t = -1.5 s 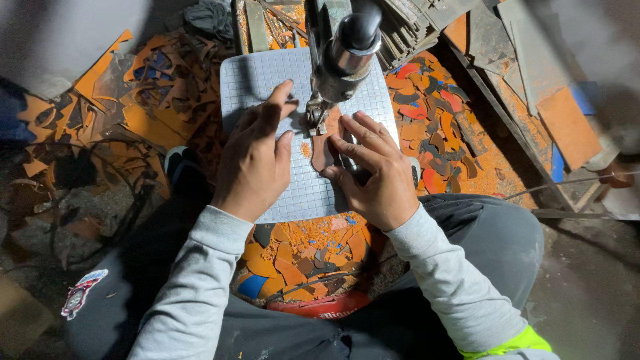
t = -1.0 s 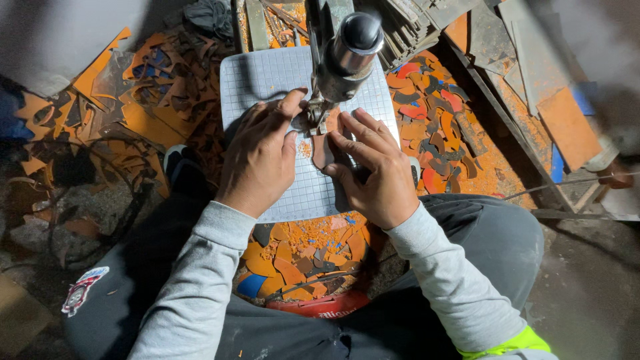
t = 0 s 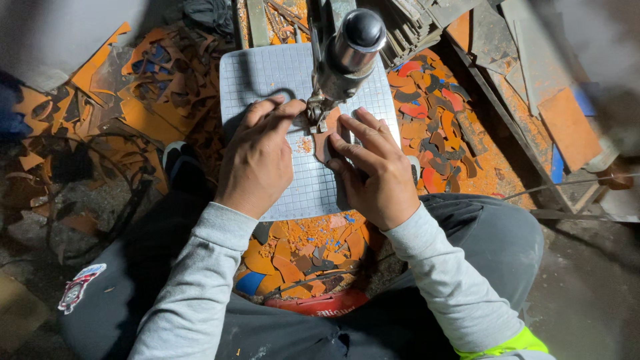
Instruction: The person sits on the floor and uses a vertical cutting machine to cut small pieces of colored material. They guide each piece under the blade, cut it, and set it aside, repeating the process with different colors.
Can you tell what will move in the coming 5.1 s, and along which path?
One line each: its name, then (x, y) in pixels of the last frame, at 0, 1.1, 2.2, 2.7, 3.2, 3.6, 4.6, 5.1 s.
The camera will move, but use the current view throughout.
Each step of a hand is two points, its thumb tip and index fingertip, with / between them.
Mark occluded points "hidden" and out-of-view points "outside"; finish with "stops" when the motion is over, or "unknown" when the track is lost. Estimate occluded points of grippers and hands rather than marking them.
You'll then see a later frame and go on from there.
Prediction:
orange-brown curved piece: (328, 130) (329, 122) (325, 114) (316, 106) (310, 100) (307, 96) (300, 90) (296, 83)
right hand: (333, 163)/(329, 135) (331, 155)/(333, 137) (335, 145)/(334, 127) (334, 143)/(334, 123) (334, 139)/(336, 120) (337, 134)/(335, 115) (339, 128)/(338, 106) (344, 110)/(348, 98)

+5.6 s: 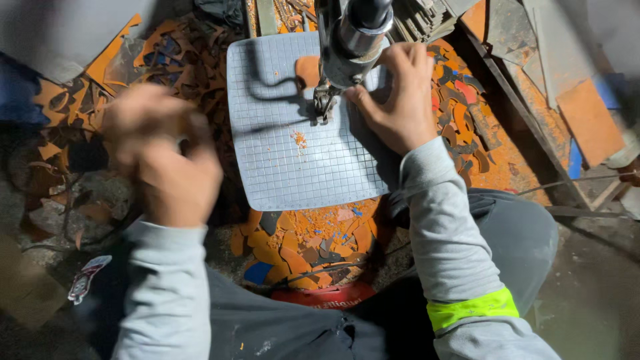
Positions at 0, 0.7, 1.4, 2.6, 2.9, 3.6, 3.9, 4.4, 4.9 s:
red curved piece: hidden hidden hidden (359, 159) (355, 156) (333, 143) stops
left hand: (198, 125)/(192, 118) (159, 136)/(140, 122) (177, 125)/(167, 106) (286, 157)/(283, 146) (331, 198)/(330, 168) (314, 180)/(315, 165) stops
right hand: (352, 89)/(378, 60) (432, 107)/(430, 110) (312, 200)/(316, 199) (343, 204)/(344, 186) (363, 178)/(373, 148) (344, 165)/(348, 131) stops

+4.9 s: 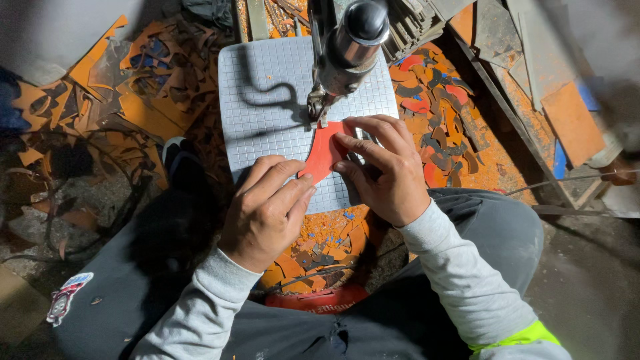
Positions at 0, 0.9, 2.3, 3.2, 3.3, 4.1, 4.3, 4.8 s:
red curved piece: (324, 149) (326, 148) (327, 141) (325, 140) (326, 138) (324, 134) stops
left hand: (308, 189)/(311, 174) (303, 190)/(304, 180) (304, 180)/(310, 171) (313, 180)/(313, 168) (313, 179)/(313, 169) (314, 176)/(313, 165) stops
right hand: (336, 168)/(338, 136) (326, 180)/(337, 143) (330, 171)/(347, 140) (328, 178)/(344, 134) (328, 177)/(344, 133) (327, 171)/(342, 126) stops

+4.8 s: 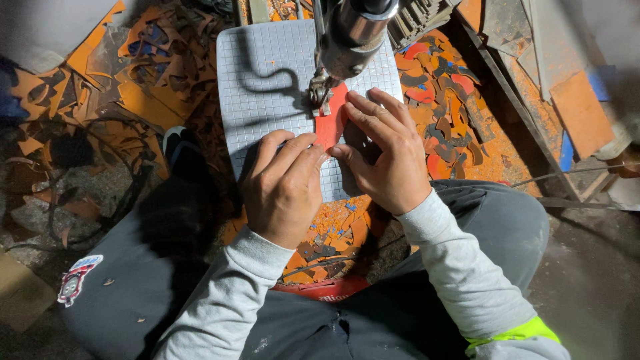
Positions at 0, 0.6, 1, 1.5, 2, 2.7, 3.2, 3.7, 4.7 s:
red curved piece: (330, 117) (332, 114) (330, 112) (331, 110) (329, 106) (325, 99) (323, 95) (318, 89) (307, 76)
left hand: (320, 157)/(320, 147) (323, 156)/(323, 146) (301, 125)/(298, 68) (300, 123)/(297, 74) (292, 119)/(302, 86) (286, 119)/(299, 94) (286, 118)/(297, 90) (286, 115)/(296, 89) (282, 115)/(290, 88)
right hand: (333, 153)/(348, 107) (336, 160)/(343, 124) (333, 153)/(342, 122) (335, 148)/(342, 116) (339, 142)/(342, 115) (338, 133)/(341, 108) (340, 132)/(339, 107) (338, 128)/(341, 105) (344, 120)/(363, 102)

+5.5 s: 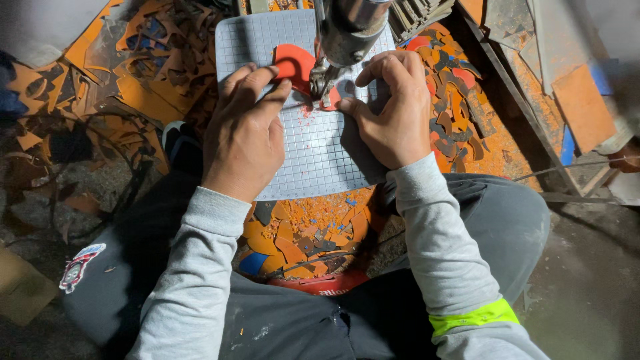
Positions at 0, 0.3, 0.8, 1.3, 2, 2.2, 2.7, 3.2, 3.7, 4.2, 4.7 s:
red curved piece: (299, 66) (298, 66) (293, 66) (289, 52) (303, 43) (408, 15) (460, 55) hidden hidden hidden hidden
dark gray curved piece with orange back: hidden hidden hidden hidden hidden hidden hidden hidden (252, 250) (342, 150) (345, 167)
left hand: (275, 110)/(283, 86) (275, 110)/(283, 85) (277, 114)/(283, 89) (276, 105)/(281, 83) (260, 126)/(256, 126) (132, 109)/(134, 98) (163, 109)/(160, 106) (178, 132)/(172, 120) (172, 89)/(171, 82) (322, 179)/(322, 155) (334, 164)/(325, 158)
right hand: (343, 107)/(367, 83) (342, 104)/(365, 81) (341, 96)/(363, 76) (356, 80)/(359, 79) (347, 51)/outside (424, 34)/(419, 29) (371, 147)/(376, 147) (270, 184)/(269, 174) (288, 251)/(287, 244) (382, 149)/(369, 120) (359, 175)/(364, 150)

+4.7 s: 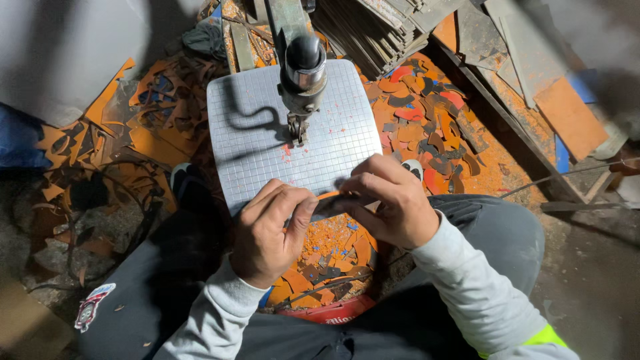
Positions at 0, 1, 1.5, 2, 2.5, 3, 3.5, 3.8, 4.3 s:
dark gray curved piece with orange back: (329, 203) (332, 176) (336, 183) (332, 176) (331, 175) (331, 175) (320, 161) stops
left hand: (318, 201)/(309, 196) (323, 211)/(321, 198) (327, 221)/(321, 210) (306, 202)/(291, 162) (298, 196)/(313, 184) (198, 114)/(157, 84) (305, 202)/(306, 187) (303, 200)/(303, 185) (300, 197)/(301, 184)
right hand: (345, 208)/(345, 186) (342, 201)/(344, 165) (349, 203)/(352, 171) (345, 199)/(348, 176) (347, 196)/(349, 177) (345, 194)/(345, 174) (332, 188)/(331, 158) (327, 186)/(330, 153) (325, 186)/(330, 153)

